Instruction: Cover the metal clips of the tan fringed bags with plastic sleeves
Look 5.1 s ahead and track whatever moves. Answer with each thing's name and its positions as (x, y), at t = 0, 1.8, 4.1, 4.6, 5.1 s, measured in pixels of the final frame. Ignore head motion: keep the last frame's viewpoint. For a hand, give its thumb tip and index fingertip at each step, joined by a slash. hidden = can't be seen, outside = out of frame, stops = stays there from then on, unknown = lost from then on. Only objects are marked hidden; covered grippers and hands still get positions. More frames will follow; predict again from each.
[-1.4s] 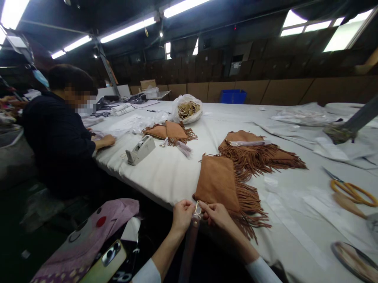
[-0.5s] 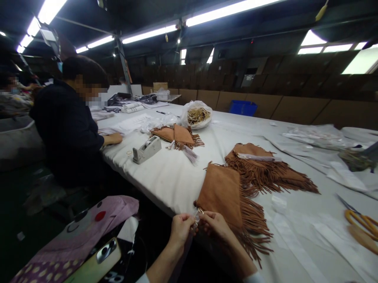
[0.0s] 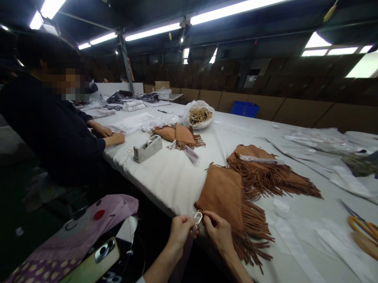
tan fringed bag: (224, 197) (221, 195) hidden hidden (228, 207)
long clear plastic sleeve: (188, 244) (193, 227) hidden hidden (202, 236)
right hand: (205, 215)/(200, 212) (194, 212)/(198, 222) outside outside outside

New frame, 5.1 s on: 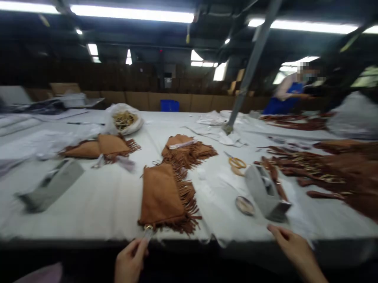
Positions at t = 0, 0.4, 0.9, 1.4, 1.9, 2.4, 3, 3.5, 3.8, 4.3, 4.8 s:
tan fringed bag: (162, 195) (157, 195) (156, 196) (157, 197) (156, 197) (158, 196) (157, 197) (155, 197) (154, 197) (152, 199) (151, 199)
long clear plastic sleeve: (145, 238) (142, 243) outside (144, 243) (145, 251) (139, 251) (134, 278) outside outside outside outside
left hand: (152, 236)/(149, 249) (142, 240)/(148, 243) (139, 243)/(147, 247) (142, 238)/(149, 249) (143, 236)/(146, 246) (138, 235)/(141, 246) (141, 239)/(142, 251) (134, 243)/(138, 250) (135, 241)/(139, 246) (135, 241)/(136, 246) (138, 238)/(139, 245)
right hand: (265, 226)/(265, 232) (141, 237)/(145, 251) (141, 232)/(150, 245) (142, 231)/(150, 245) (141, 233)/(150, 245) (153, 227)/(157, 244) (138, 236)/(140, 250) (145, 228)/(138, 231) (144, 234)/(137, 239) (141, 240)/(134, 241) (144, 237)/(138, 243)

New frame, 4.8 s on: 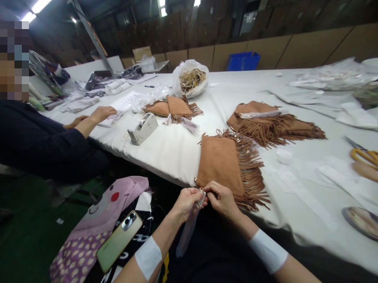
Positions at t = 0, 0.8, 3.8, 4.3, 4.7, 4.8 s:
tan fringed bag: (221, 165) (226, 165) hidden hidden hidden (234, 160)
long clear plastic sleeve: (189, 226) (225, 208) stops
small clear plastic sleeve: hidden hidden hidden hidden (329, 176) (308, 177)
left hand: (206, 191)/(205, 196) (194, 185)/(196, 176) unknown
right hand: (209, 193)/(204, 194) (227, 197)/(221, 186) outside (325, 180)/(320, 182) (341, 176)/(324, 177) (317, 179)/(308, 178)

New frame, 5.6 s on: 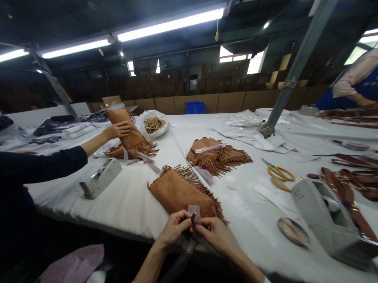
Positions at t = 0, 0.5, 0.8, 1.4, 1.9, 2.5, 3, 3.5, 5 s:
small clear plastic sleeve: (194, 213) (207, 205) (204, 203) (195, 207) (177, 250) (178, 255) (175, 255) (175, 258) (179, 244)
left hand: (193, 219)/(193, 222) (190, 216)/(191, 219) (192, 217)/(191, 221) (190, 218)/(190, 224) (166, 236)/(183, 259) (183, 241)/(185, 249) (179, 235)/(181, 247) (182, 235)/(181, 243) (175, 247)/(183, 238)
right hand: (196, 226)/(193, 233) (202, 205)/(202, 209) (201, 202)/(200, 208) (190, 214)/(193, 222) (185, 247)/(178, 247) (192, 236)/(182, 229) (184, 237)/(187, 257) (181, 235)/(185, 254) (181, 232)/(180, 243)

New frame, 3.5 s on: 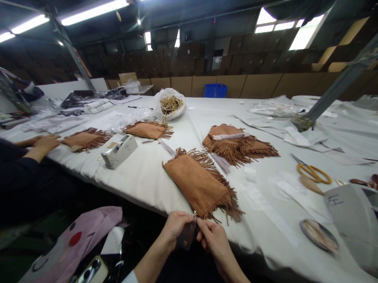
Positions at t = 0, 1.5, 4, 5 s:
small clear plastic sleeve: (188, 233) (192, 223) hidden (193, 226)
left hand: (196, 215)/(194, 222) (188, 225)/(196, 218) unknown
right hand: (196, 215)/(197, 232) (195, 213)/(193, 222) outside (196, 219)/(200, 233)

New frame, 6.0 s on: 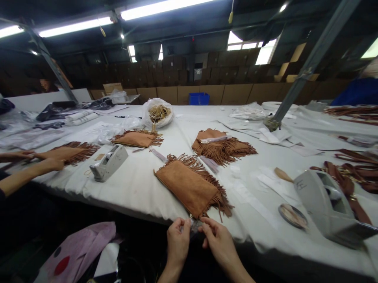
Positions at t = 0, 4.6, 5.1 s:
tan fringed bag: (187, 187) (144, 140) (144, 140)
tan fringed bag: (211, 143) hidden (185, 191)

